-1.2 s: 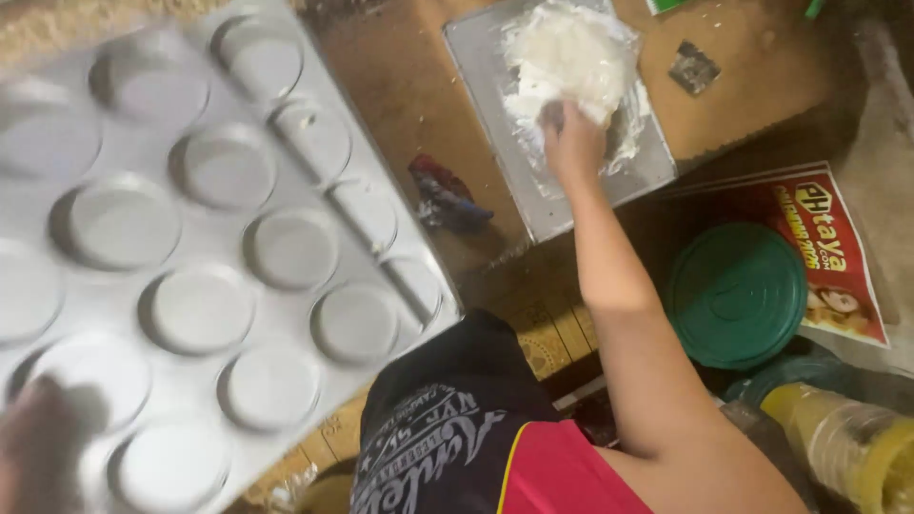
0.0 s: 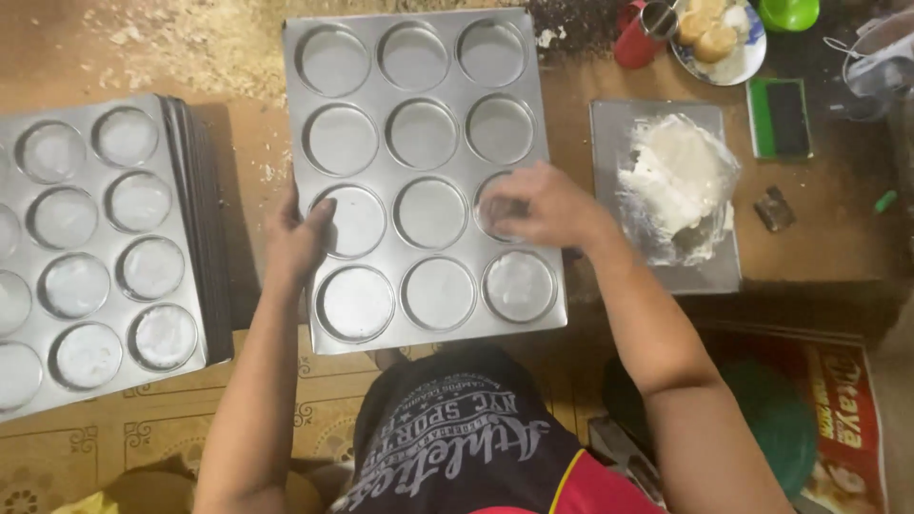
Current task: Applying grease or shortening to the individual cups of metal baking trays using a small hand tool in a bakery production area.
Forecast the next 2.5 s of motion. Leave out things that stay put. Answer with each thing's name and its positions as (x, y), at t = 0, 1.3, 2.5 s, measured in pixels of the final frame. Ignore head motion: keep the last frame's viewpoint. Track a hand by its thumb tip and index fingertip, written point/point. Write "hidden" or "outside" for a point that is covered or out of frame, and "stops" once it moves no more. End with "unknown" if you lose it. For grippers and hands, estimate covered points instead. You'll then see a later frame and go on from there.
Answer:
metal twelve-cup baking tray: (424, 176) (436, 180) (396, 182)
small dark greasing tool: (501, 210) (283, 72) (646, 198)
left hand: (335, 199)/(298, 165) (321, 208)/(290, 169) (253, 293)/(228, 274)
right hand: (486, 227)/(476, 208) (278, 97)/(281, 83) (640, 200)/(642, 193)

